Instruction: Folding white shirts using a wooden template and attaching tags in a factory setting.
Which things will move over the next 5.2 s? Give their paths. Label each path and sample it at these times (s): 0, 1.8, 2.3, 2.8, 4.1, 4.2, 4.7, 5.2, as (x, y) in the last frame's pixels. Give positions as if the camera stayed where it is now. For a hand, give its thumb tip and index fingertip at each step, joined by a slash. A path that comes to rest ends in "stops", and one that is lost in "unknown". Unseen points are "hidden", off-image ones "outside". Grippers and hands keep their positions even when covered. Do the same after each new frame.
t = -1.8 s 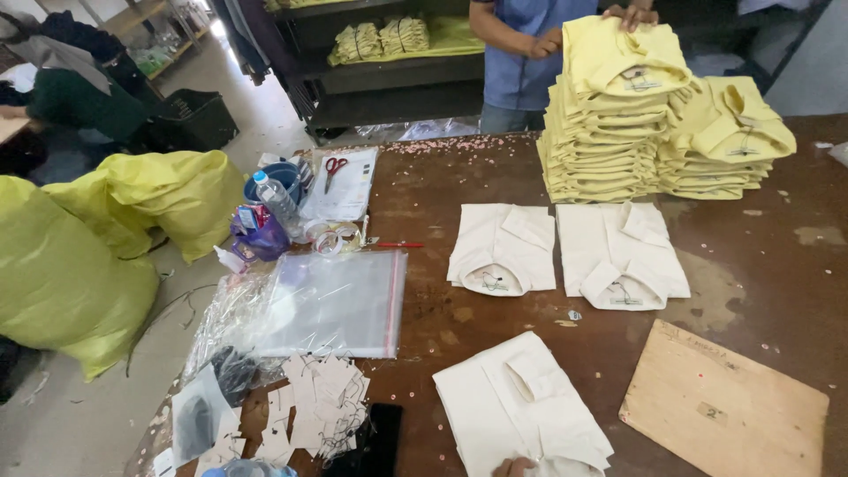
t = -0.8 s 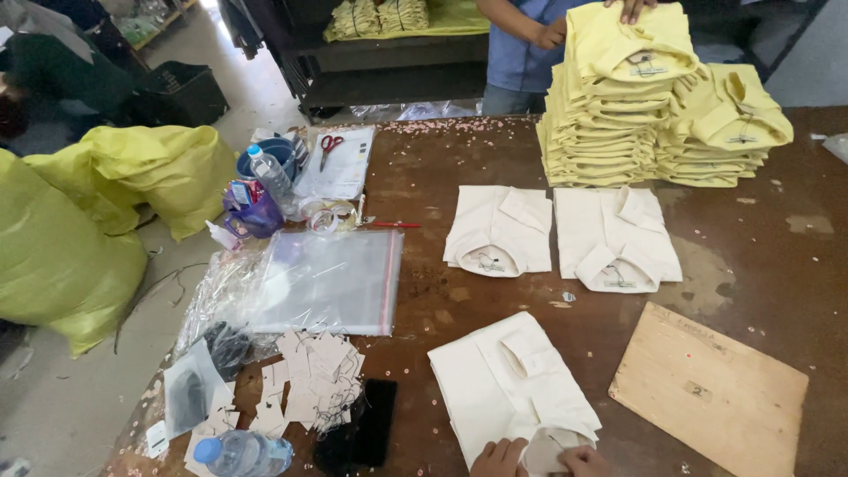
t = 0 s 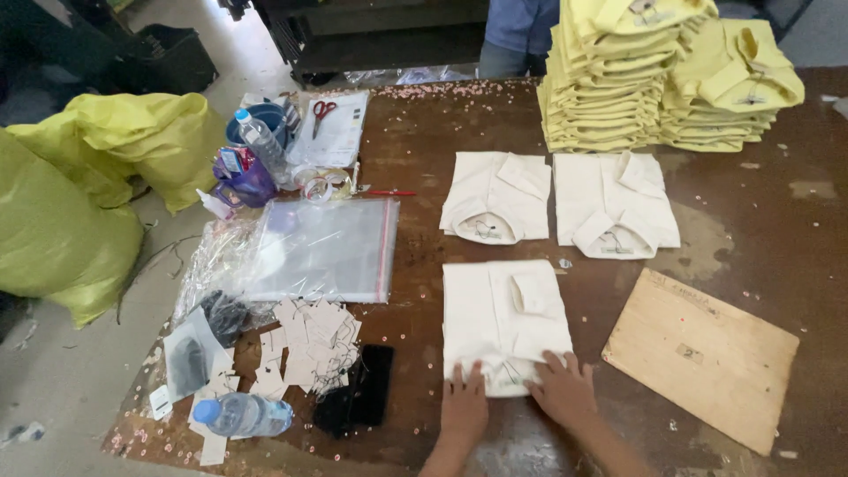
folded white shirt: (505, 326) (537, 395) (623, 257) (612, 201) (613, 194) stops
right hand: (528, 385)/(538, 368) (593, 391)/(599, 375) (678, 215)/(682, 210) (665, 203)/(669, 196) outside outside outside outside

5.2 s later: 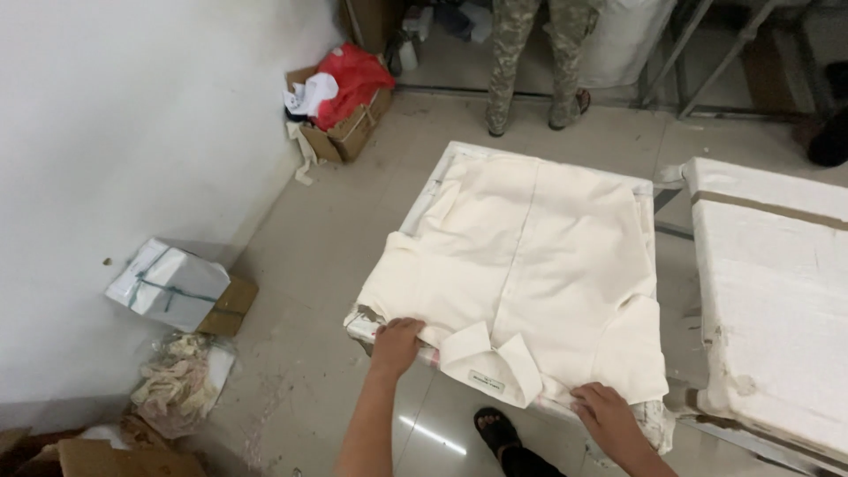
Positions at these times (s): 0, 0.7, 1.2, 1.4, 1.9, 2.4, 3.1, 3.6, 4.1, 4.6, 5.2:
white long-sleeved shirt: (523, 272) (490, 300) outside outside outside outside outside outside outside outside outside
left hand: (415, 341)/(423, 327) (322, 380)/(336, 391) outside outside outside outside outside outside outside outside outside
right hand: (574, 404)/(572, 395) (552, 370)/(550, 354) outside outside outside outside outside outside outside outside outside

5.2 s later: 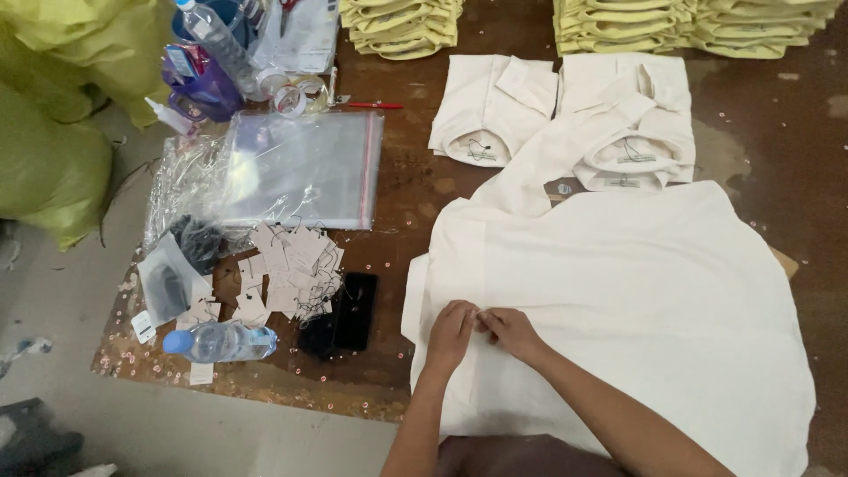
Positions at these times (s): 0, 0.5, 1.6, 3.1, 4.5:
white long-sleeved shirt: (616, 325) (610, 323) (614, 325) (612, 327) (629, 310)
wooden folding board: (786, 264) (786, 264) (786, 264) (786, 264) (831, 197)
left hand: (472, 309)/(478, 315) (478, 331)/(478, 310) (489, 335)/(481, 305) (510, 293)/(509, 271) (480, 329)/(475, 306)
right hand: (482, 314)/(476, 319) (500, 297)/(489, 311) (490, 327)/(495, 339) (767, 324)/(767, 314) outside

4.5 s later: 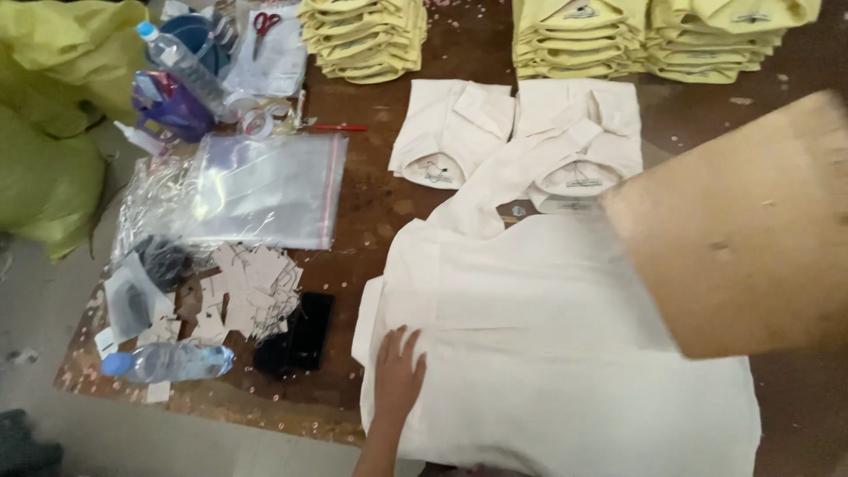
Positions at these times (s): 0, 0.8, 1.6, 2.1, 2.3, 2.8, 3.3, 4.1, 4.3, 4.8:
white long-sleeved shirt: (563, 338) (529, 346) (558, 355) (558, 355) (560, 362) (565, 367) (551, 331) (567, 326) stops
wooden folding board: (749, 232) (416, 332) (424, 328) (414, 320) stops
left hand: (421, 354)/(417, 331) (354, 359)/(338, 328) (361, 362)/(340, 330) (400, 455)/(391, 437) (411, 463)/(406, 457) (389, 396)/(375, 363) (431, 395)/(432, 364) (422, 409)/(410, 405) (493, 379)/(493, 367) (443, 378)/(440, 353)
right hand: (792, 285)/(802, 295) (440, 302)/(455, 288) (617, 473)/(650, 462) outside outside/(612, 463) outside/(710, 476) (573, 421)/(593, 401) (636, 386)/(660, 365) (504, 447)/(496, 387) (650, 321)/(644, 296)

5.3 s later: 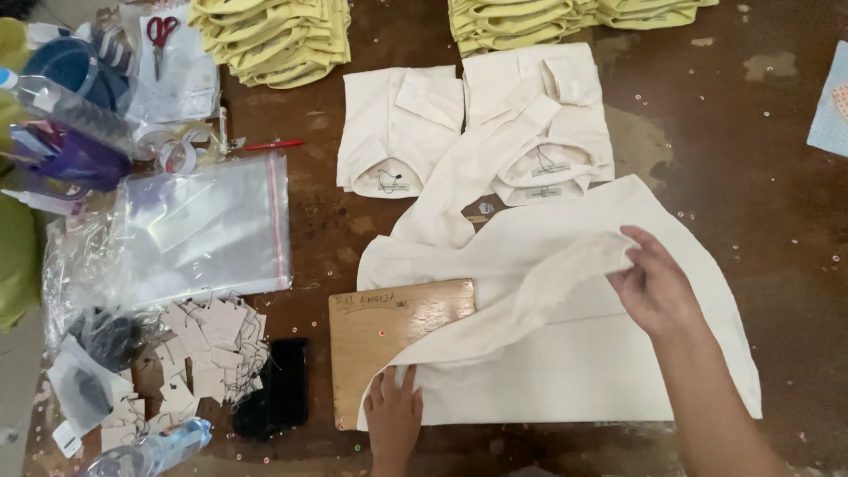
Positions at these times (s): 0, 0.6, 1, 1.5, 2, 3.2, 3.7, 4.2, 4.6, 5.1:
white long-sleeved shirt: (556, 325) (551, 310) (558, 306) (560, 327) (558, 353) (535, 351) (550, 341) (542, 344) (554, 372) (555, 388)
left hand: (418, 392)/(412, 368) (408, 383)/(404, 369) (385, 249)/(373, 240) (392, 310)/(386, 316) (389, 347)/(393, 345) (401, 354)/(394, 343) (397, 353)/(396, 344) (385, 364)/(393, 365) (398, 380)/(424, 352) (462, 422)/(453, 384)
right hand: (627, 250)/(624, 231) (692, 306)/(686, 298) (618, 202)/(616, 184) (677, 298)/(672, 290) (702, 350)/(697, 334) (699, 252)/(733, 246) (470, 204)/(486, 217) (516, 403)/(496, 363) (488, 378)/(479, 355) (507, 386)/(489, 369)

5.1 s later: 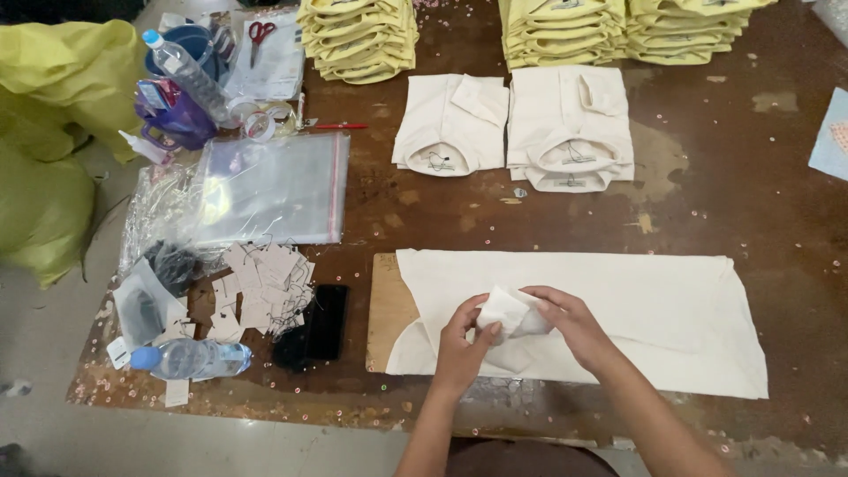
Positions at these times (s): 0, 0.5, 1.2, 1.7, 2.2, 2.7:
left hand: (497, 323)/(490, 299) (499, 337)/(495, 313) (497, 330)/(501, 307) (496, 324)/(501, 306) (499, 325)/(504, 306) (502, 328)/(502, 315)
right hand: (537, 301)/(520, 294) (534, 292)/(531, 301) (542, 318)/(538, 325) (539, 322)/(558, 340) (528, 334)/(512, 328) (528, 321)/(525, 334)

